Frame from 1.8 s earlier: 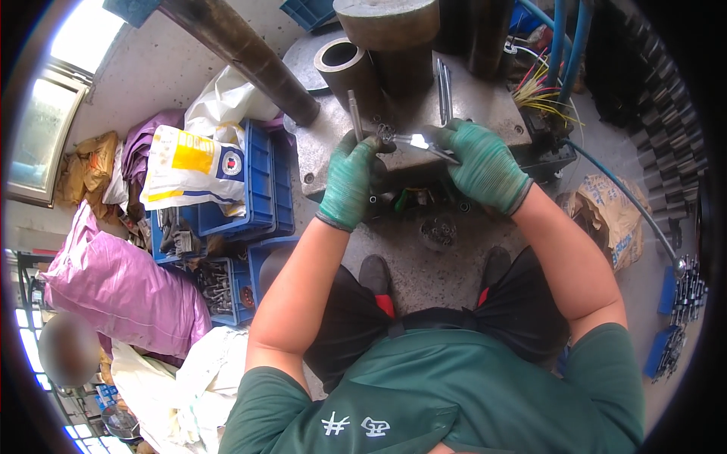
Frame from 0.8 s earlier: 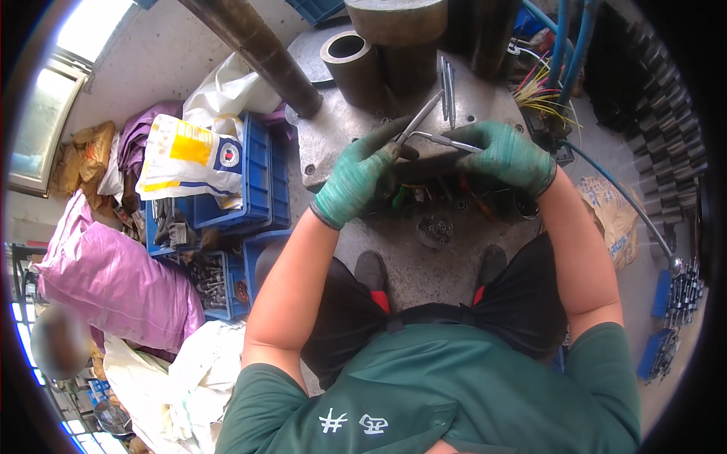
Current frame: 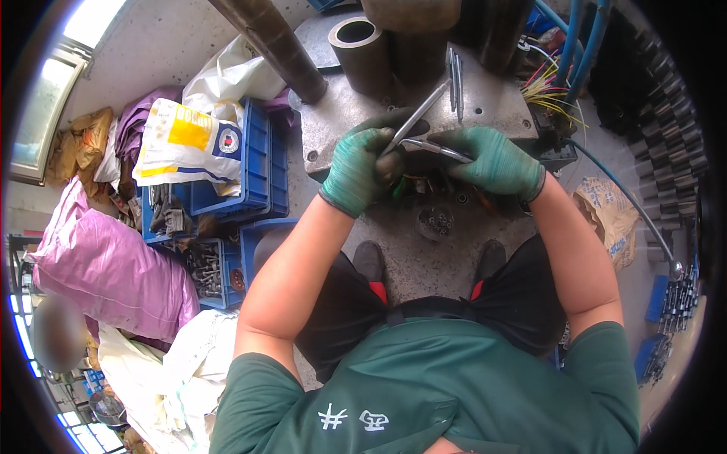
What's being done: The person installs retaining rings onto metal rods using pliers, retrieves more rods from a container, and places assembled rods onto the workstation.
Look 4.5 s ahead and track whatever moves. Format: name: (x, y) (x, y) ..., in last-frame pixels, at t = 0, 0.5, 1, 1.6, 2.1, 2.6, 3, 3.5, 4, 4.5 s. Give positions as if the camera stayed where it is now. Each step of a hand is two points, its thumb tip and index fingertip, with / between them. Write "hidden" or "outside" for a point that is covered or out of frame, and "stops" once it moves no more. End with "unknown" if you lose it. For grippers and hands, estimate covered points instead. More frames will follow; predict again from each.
bent-nose snap ring pliers: (434, 148) (439, 138) (438, 133) (480, 89) (432, 129) (421, 134) (449, 108) (465, 130) (445, 157) (448, 152)
steel rod: (411, 121) (364, 98) (382, 124) (407, 165) (356, 125) (356, 126) (382, 115) (398, 132) (415, 146) (413, 145)
left hand: (390, 136)/(412, 114) (357, 112)/(368, 86) (381, 131)/(376, 112) (401, 160)/(401, 150) (378, 127)/(374, 123) (381, 127)/(375, 126) (383, 127)/(384, 108) (387, 140)/(395, 120) (401, 149)/(417, 139) (404, 140)/(419, 136)
right hand: (453, 173)/(430, 143) (455, 157)/(438, 138) (451, 147)/(441, 123) (468, 118)/(465, 102) (461, 149)/(437, 108) (449, 150)/(422, 116) (459, 131)/(447, 100) (477, 151)/(457, 121) (470, 176)/(445, 146) (469, 174)/(447, 142)

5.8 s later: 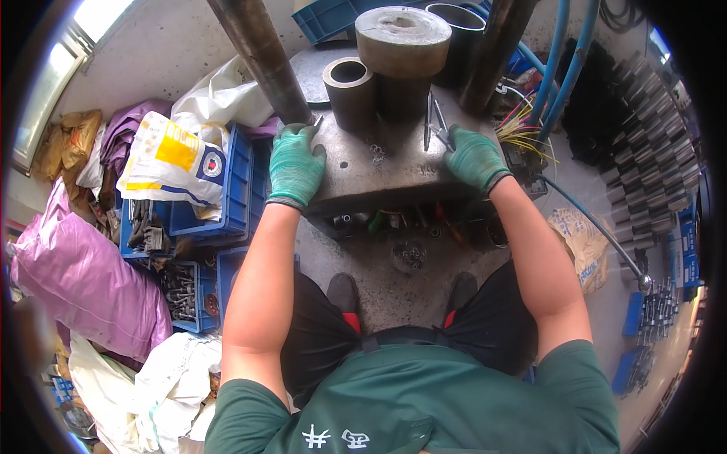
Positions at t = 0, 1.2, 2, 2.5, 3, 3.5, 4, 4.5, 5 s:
bent-nose snap ring pliers: (443, 136) (473, 143) (446, 155) (430, 159) (428, 160) (426, 162) (416, 163) (414, 161) (444, 152)
steel rod: (440, 116) (382, 144) (369, 135) (365, 141) (371, 143) (361, 134) (361, 147) (364, 146) (385, 150)
left hand: (318, 147)/(315, 130) (379, 157)/(373, 142) (373, 146)/(368, 136) (369, 150)/(362, 137) (371, 154)/(367, 141) (374, 144)/(377, 141) (375, 145)/(380, 147) (376, 144)/(383, 146) (379, 159)/(385, 144)
right hand: (452, 151)/(455, 141) (458, 142)/(455, 144) (446, 169)/(434, 162) (448, 189)/(434, 147) (448, 191)/(434, 150) (452, 186)/(430, 150) (443, 185)/(421, 149) (443, 178)/(420, 148) (453, 173)/(442, 144)

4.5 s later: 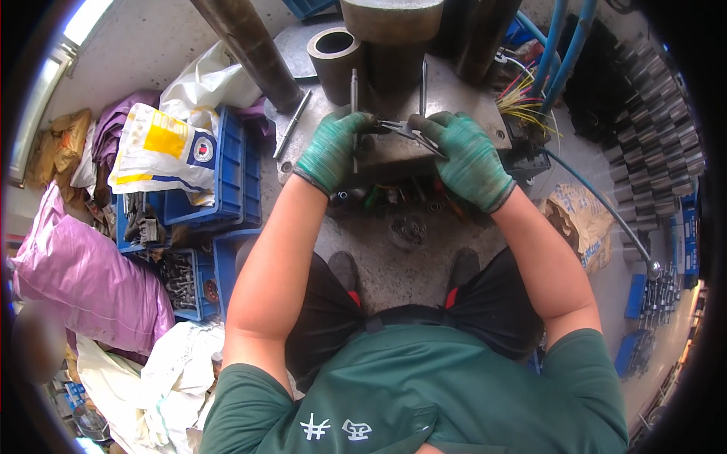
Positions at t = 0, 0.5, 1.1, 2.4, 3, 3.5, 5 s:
bent-nose snap ring pliers: (409, 133) (441, 123) (445, 134) (424, 154) (421, 161) (384, 171) (415, 117)
steel rod: (354, 119) (377, 122) (404, 122) (401, 128) (352, 105) (326, 110) (345, 119)
left hand: (368, 116)/(375, 118) (371, 132)/(377, 116) (383, 149)/(398, 130) (374, 140)/(397, 118) (336, 110)/(355, 102) (324, 116)/(341, 95) (368, 118)/(372, 119)
right hand: (441, 151)/(415, 119) (451, 144)/(438, 114) (456, 162)/(439, 133) (441, 181)/(418, 147) (434, 172)/(423, 150) (401, 175)/(394, 158) (425, 154)/(416, 112)

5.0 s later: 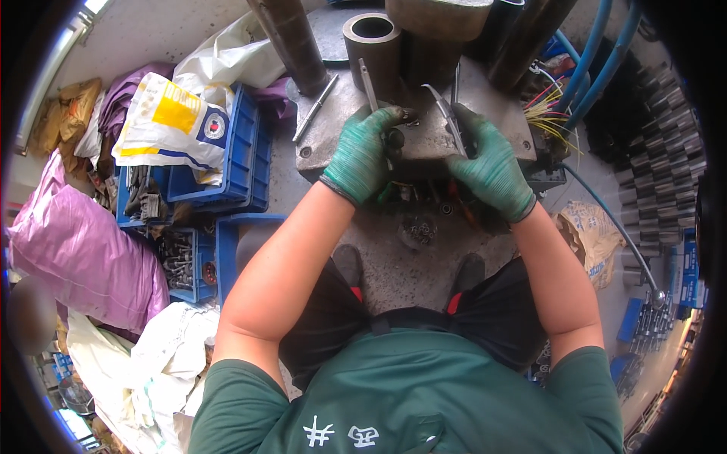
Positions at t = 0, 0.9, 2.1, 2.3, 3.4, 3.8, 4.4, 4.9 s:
bent-nose snap ring pliers: (448, 116) (446, 125) (454, 157) (456, 157) (445, 94) (495, 83) (487, 111) (486, 117)
steel rod: (374, 108) (382, 106) (417, 148) (417, 149) (326, 100) (333, 95) (319, 112) (319, 112)
steel rod: (457, 86) (457, 86) (457, 86) (457, 86) (459, 78) (473, 94) (408, 117) (405, 111)
left hand: (398, 111)/(402, 112) (393, 116)/(402, 109) (408, 143)/(419, 140) (406, 141)/(422, 142) (314, 115)/(325, 98) (333, 110)/(335, 94) (393, 126)/(405, 112) (392, 119)/(392, 104)
right hand: (454, 155)/(449, 111) (466, 148)/(450, 115) (472, 179)/(454, 150) (475, 179)/(455, 148) (447, 108)/(456, 96) (484, 103)/(481, 86) (471, 128)/(460, 116) (472, 127)/(465, 120)

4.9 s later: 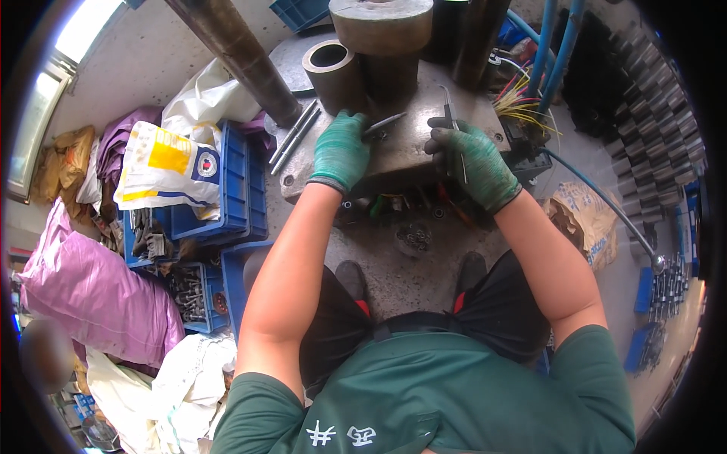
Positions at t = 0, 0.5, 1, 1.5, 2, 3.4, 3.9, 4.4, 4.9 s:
bent-nose snap ring pliers: (450, 119) (440, 127) (404, 144) (399, 145) (435, 124) (418, 164) (407, 163) (406, 153) (395, 151)
steel rod: (375, 127) (353, 117) (347, 137) (344, 134) (371, 133) (395, 145) (381, 135) (329, 113) (311, 112)
left hand: (365, 137)/(363, 122) (355, 129)/(345, 116) (363, 135)/(359, 133) (360, 135)/(362, 130) (364, 146)/(368, 138) (368, 157)/(389, 142) (357, 146)/(381, 126) (310, 131)/(337, 107) (307, 123)/(318, 99)
right hand: (437, 131)/(431, 126) (432, 147)/(426, 126) (435, 163)/(407, 128) (434, 161)/(406, 130) (440, 143)/(438, 116) (438, 184)/(420, 165) (419, 185)/(403, 155) (430, 156)/(411, 138) (423, 155)/(409, 141)

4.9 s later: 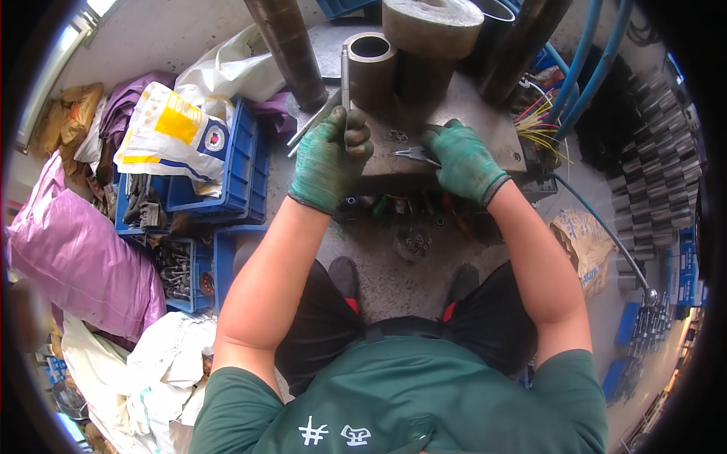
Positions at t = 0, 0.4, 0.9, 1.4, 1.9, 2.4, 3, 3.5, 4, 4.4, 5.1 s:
bent-nose snap ring pliers: (417, 153) (435, 171) (475, 130) (447, 141) (435, 158) (437, 153) (472, 143) (454, 172) (456, 169) (460, 145) (486, 116)
steel rod: (345, 99) (358, 105) (419, 135) (380, 127) (375, 129) (380, 125) (406, 140) (424, 160) (422, 158) (380, 124) (320, 122)
left hand: (340, 109)/(353, 88) (354, 118)/(373, 94) (427, 152)/(429, 149) (399, 139)/(408, 142) (393, 136)/(393, 137) (396, 137)/(401, 135) (391, 148)/(398, 128) (411, 159)/(420, 151) (413, 152)/(427, 157) (390, 135)/(394, 133) (322, 134)/(311, 121)
right hand: (444, 162)/(433, 146) (446, 174)/(447, 164) (443, 153)/(448, 144) (448, 182)/(444, 132) (465, 173)/(442, 141) (468, 168)/(446, 139) (481, 166)/(473, 136) (469, 189)/(455, 161) (467, 188)/(453, 156) (466, 173)/(455, 141) (490, 124)/(499, 101)

